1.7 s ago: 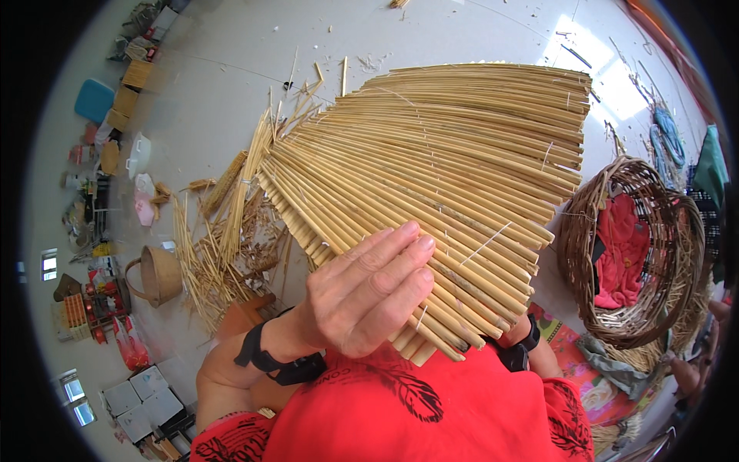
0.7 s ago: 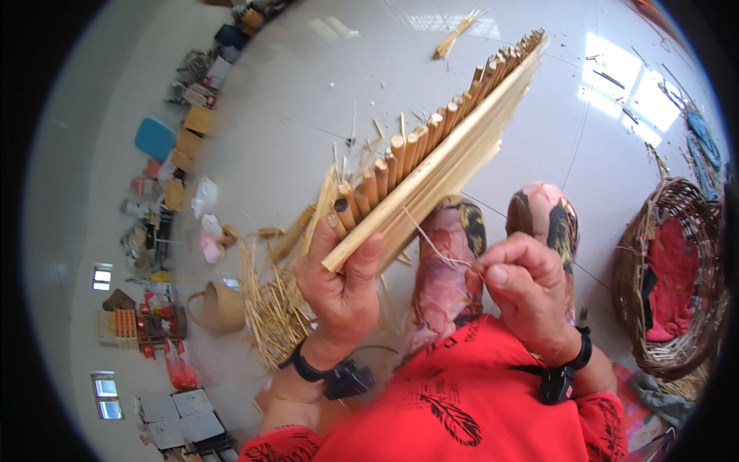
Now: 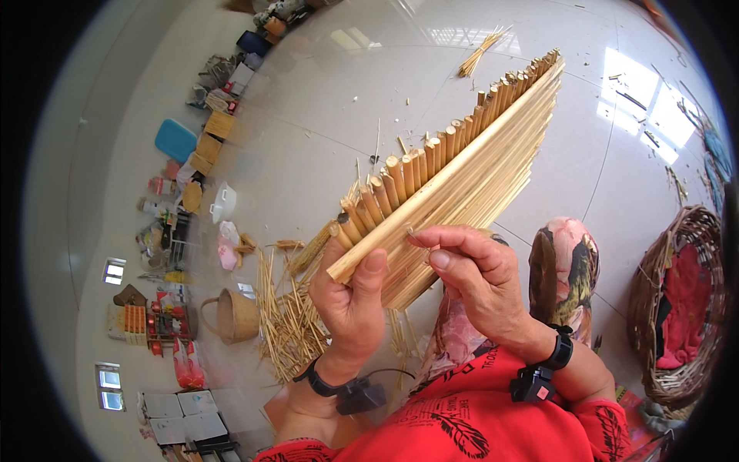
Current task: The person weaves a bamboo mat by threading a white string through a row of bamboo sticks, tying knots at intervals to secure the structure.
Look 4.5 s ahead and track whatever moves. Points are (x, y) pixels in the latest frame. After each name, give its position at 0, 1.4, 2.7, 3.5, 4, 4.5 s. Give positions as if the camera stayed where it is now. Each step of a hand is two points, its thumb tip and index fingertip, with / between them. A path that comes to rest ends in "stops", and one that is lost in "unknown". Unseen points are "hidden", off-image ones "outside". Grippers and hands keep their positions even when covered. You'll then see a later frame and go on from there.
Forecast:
bamboo stick mat: (450, 179) (499, 260) (496, 272) (454, 206) (450, 192) (450, 193)
white string with needle: (413, 233) hidden hidden (460, 269) (428, 248) (428, 249)
left hand: (373, 252)/(368, 223) (488, 352)/(493, 334) (494, 352)/(499, 333) (413, 270)/(396, 252) (394, 250)/(388, 246) (393, 252)/(386, 248)
right hand: (437, 257)/(417, 237) (532, 354)/(519, 344) (542, 360)/(535, 321) (492, 289)/(477, 277) (444, 255)/(430, 244) (442, 257)/(427, 246)

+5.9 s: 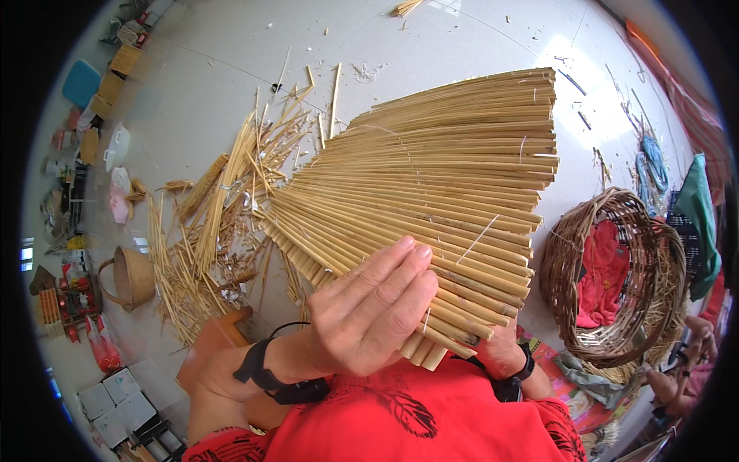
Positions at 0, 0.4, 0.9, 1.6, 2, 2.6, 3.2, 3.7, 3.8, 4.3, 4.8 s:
bamboo stick mat: (421, 196) (423, 198) (423, 202) (425, 194) (423, 197) (425, 195) (425, 199) (424, 193) (424, 187) (416, 108) (406, 102)
left hand: (421, 303)/(425, 273) (420, 302)/(426, 272) (440, 307)/(440, 267) (447, 313)/(441, 264) (431, 305)/(442, 269) (445, 317)/(438, 262) (429, 296)/(444, 268) (436, 301)/(435, 255) (431, 296)/(429, 246) (348, 185)/(332, 166) (328, 172)/(318, 166)
right hand: (465, 309)/(457, 268) (459, 309)/(456, 265) (454, 305)/(457, 274) (457, 306)/(448, 278) (469, 302)/(465, 268) (477, 292)/(471, 259) (472, 293)/(468, 266) (470, 308)/(454, 281) (473, 301)/(461, 285) (402, 205)/(385, 191) (392, 193)/(374, 187)

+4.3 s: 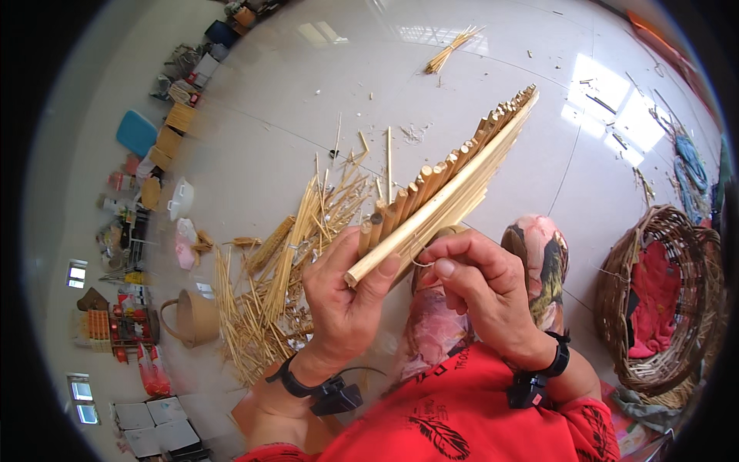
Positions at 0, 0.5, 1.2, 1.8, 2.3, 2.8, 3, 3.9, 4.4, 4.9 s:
bamboo stick mat: (445, 187) (437, 182) (436, 184) (461, 199) (457, 251) (457, 248) (457, 247) (453, 252) stops
white string with needle: (420, 263) (415, 256) (416, 260) (438, 275) hidden hidden hidden hidden hidden hidden
left hand: (397, 254)/(385, 239) (381, 245)/(375, 238) (384, 250)/(374, 249) (416, 277)/(402, 244) (470, 344)/(466, 307) (474, 345)/(470, 307) (475, 345)/(471, 307) (472, 344)/(471, 309) (472, 345)/(475, 310) (476, 344)/(485, 316)
right hand: (442, 265)/(429, 255) (434, 256)/(420, 252) (435, 257)/(419, 255) (457, 272)/(443, 269) (496, 342)/(482, 328) (507, 326)/(494, 318) (509, 325)/(497, 321) (507, 330)/(506, 312) (507, 331)/(505, 312) (515, 339)/(513, 314)

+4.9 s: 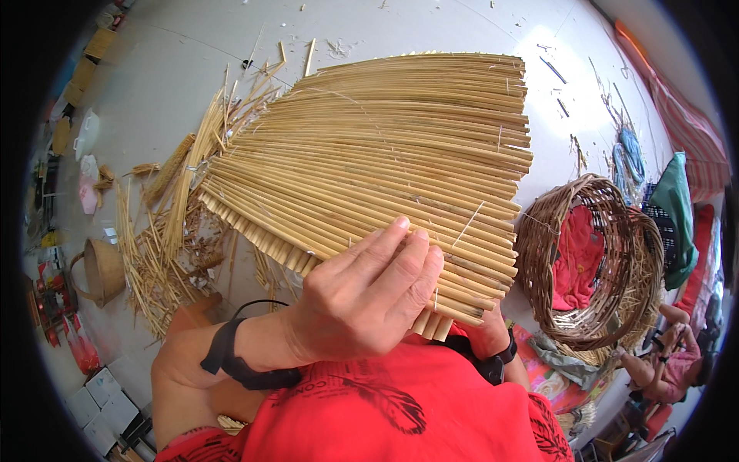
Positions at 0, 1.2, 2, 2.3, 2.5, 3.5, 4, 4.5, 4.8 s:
bamboo stick mat: (387, 167) (373, 168) (365, 183) (373, 185) (375, 190) (374, 207) (376, 205) stops
white string with needle: hidden hidden hidden (453, 285) (451, 301) (436, 287) (433, 284) stops
left hand: (415, 285)/(428, 250) (399, 283)/(416, 257) (391, 322)/(406, 305) (380, 323)/(405, 303) (384, 325)/(407, 302) (371, 319)/(392, 306) unknown
right hand: (452, 279)/(450, 250) (486, 259)/(484, 233) (437, 310)/(441, 305) (479, 275)/(481, 274) (542, 256)/(526, 268) (454, 327)/(447, 310) stops

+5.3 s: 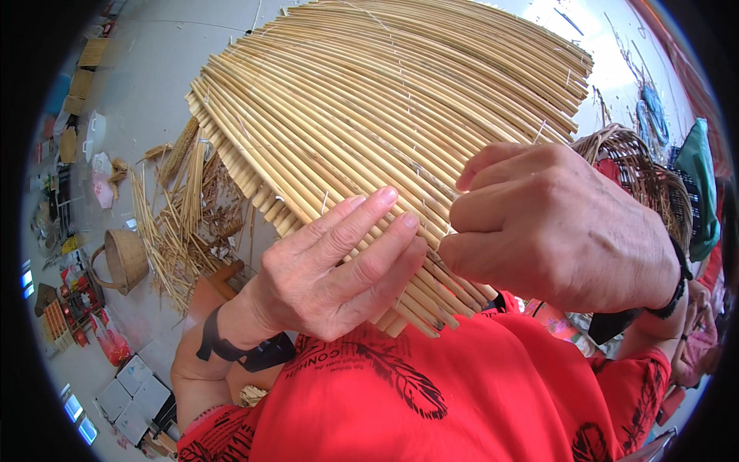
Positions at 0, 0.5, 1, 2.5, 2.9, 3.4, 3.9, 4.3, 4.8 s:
bamboo stick mat: (390, 129) (388, 130) hidden (385, 125) (343, 135) (367, 110) (402, 43) (402, 27) (393, 23)
white string with needle: (447, 231) (448, 198) (448, 198) hidden hidden hidden hidden hidden hidden
right hand: (488, 271)/(488, 244) (489, 254)/(475, 235) (494, 256)/(475, 235) (476, 268)/(479, 248) (436, 255)/(433, 243) (488, 108)/(453, 103) (546, 40)/(526, 35) (536, 22)/(522, 31) (528, 18)/(508, 8)

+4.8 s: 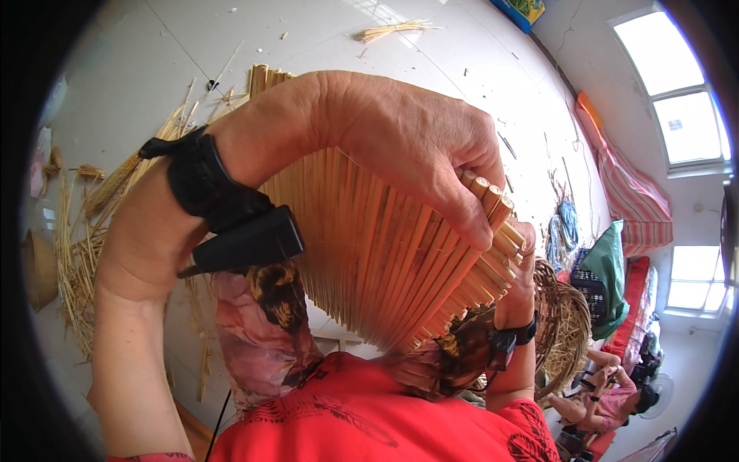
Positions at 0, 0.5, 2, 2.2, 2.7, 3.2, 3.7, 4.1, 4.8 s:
bamboo stick mat: (375, 237) (374, 235) (353, 238) (349, 259) (346, 297) (292, 300) (291, 303) (295, 303) (319, 295)
white string with needle: hidden hidden hidden hidden (382, 321) (326, 367) (327, 372) (323, 372) (342, 349)
left hand: (476, 250)/(462, 229) (467, 261)/(469, 239) (468, 256)/(449, 233) (445, 280)/(433, 254) (323, 402)/(331, 335) (303, 458)/(279, 377) (283, 459)/(275, 381) (298, 456)/(284, 384) (304, 428)/(301, 351)
right hand: (491, 246)/(478, 231) (475, 251)/(469, 237) (452, 239)/(449, 244) (442, 264)/(436, 260) (433, 318)/(430, 318) (363, 356)/(357, 350) (357, 371)/(349, 360) (355, 373)/(347, 359) (378, 348)/(364, 336)

